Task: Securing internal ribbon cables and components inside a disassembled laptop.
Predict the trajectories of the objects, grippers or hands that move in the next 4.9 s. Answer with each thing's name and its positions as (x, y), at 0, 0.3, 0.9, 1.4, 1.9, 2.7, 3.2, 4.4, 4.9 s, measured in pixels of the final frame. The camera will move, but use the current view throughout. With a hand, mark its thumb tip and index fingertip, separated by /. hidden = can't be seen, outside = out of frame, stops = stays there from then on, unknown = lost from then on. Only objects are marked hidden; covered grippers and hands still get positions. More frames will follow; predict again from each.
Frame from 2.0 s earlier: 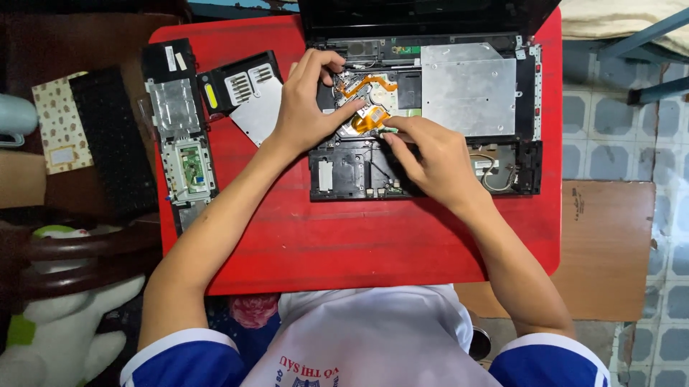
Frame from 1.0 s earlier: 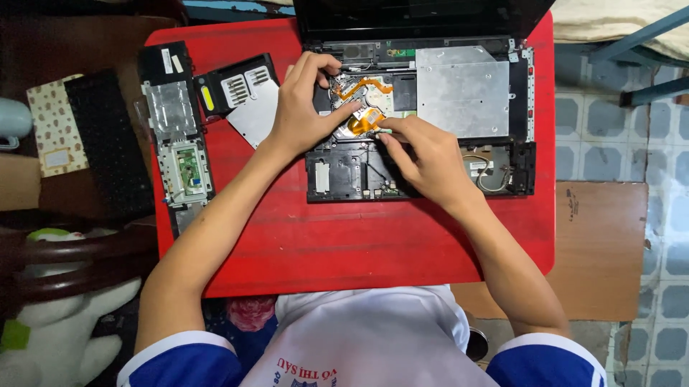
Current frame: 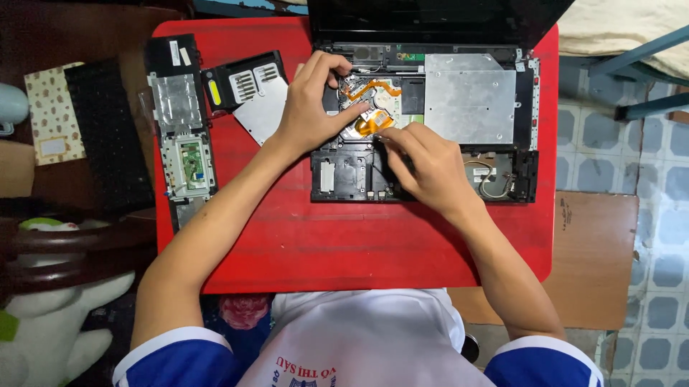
right hand: (390, 145)/(384, 132) (391, 144)/(385, 131) (395, 139)/(392, 128) (385, 127)/(386, 123) (392, 133)/(372, 104) (391, 138)/(378, 121) (392, 136)/(379, 116) (378, 140)/(371, 120) (380, 140)/(368, 120)

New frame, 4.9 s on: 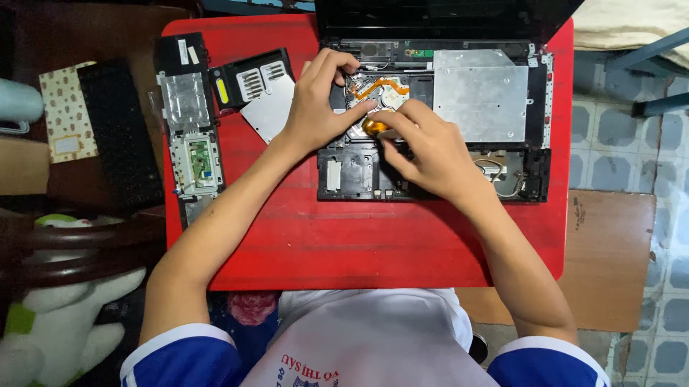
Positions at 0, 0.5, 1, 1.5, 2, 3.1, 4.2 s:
left hand: (378, 102)/(357, 72) (378, 102)/(358, 72) (377, 104)/(359, 70) (377, 103)/(358, 71) (377, 104)/(357, 71) (328, 79)/(354, 65) (365, 93)/(359, 83)

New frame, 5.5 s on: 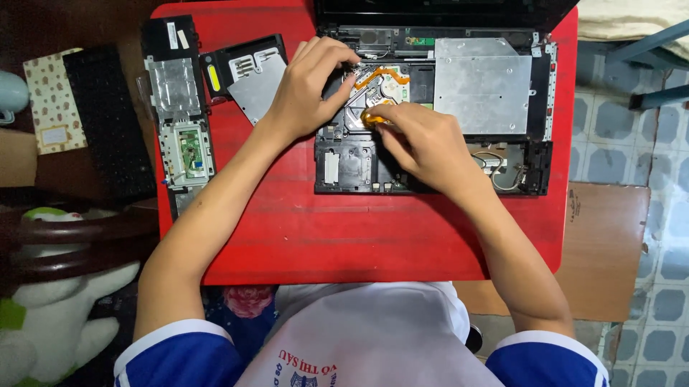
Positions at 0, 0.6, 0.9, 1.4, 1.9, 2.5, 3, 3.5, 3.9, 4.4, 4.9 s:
right hand: (383, 126)/(372, 115) (384, 127)/(370, 115) (383, 129)/(371, 112) (385, 126)/(377, 104) (382, 119)/(387, 107) (381, 126)/(374, 105) (381, 125)/(388, 110) (384, 130)/(376, 106) (385, 124)/(385, 119) (385, 128)/(380, 115) (387, 129)/(375, 110)

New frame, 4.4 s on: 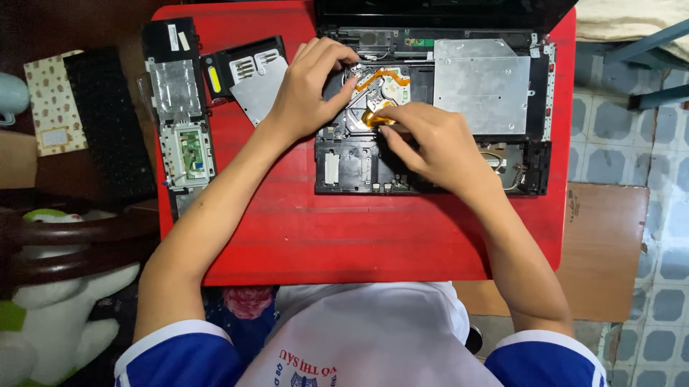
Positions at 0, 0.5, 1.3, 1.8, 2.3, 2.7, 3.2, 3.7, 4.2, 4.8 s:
right hand: (385, 128)/(380, 116) (387, 130)/(374, 111) (391, 131)/(378, 107) (392, 133)/(378, 109) (391, 130)/(380, 106) (390, 130)/(378, 106) (391, 132)/(377, 112) (395, 112)/(393, 91) (398, 99)/(394, 91) (393, 103)/(374, 74)

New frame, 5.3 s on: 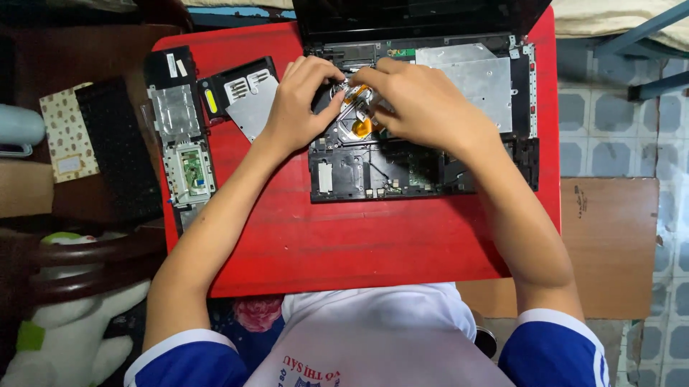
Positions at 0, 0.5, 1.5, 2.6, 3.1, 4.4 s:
right hand: (382, 108)/(358, 82) (373, 92)/(370, 81) (378, 93)/(366, 78) (370, 91)/(364, 78) (360, 97)/(357, 74) (371, 99)/(362, 81)

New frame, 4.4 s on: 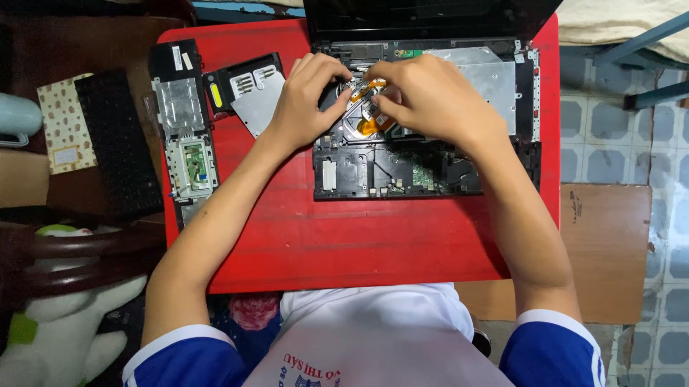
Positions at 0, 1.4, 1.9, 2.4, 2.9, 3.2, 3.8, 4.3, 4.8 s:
narrow zigzag orange ribbon cable: (370, 86) (359, 95) (356, 97) (366, 87) stops
right hand: (379, 98)/(370, 80) (377, 103)/(365, 93) (363, 96)/(374, 93) (381, 102)/(364, 77) (366, 95)/(376, 90) (384, 107)/(365, 83) (365, 103)/(365, 92) (381, 109)/(356, 81) (370, 103)/(361, 87)

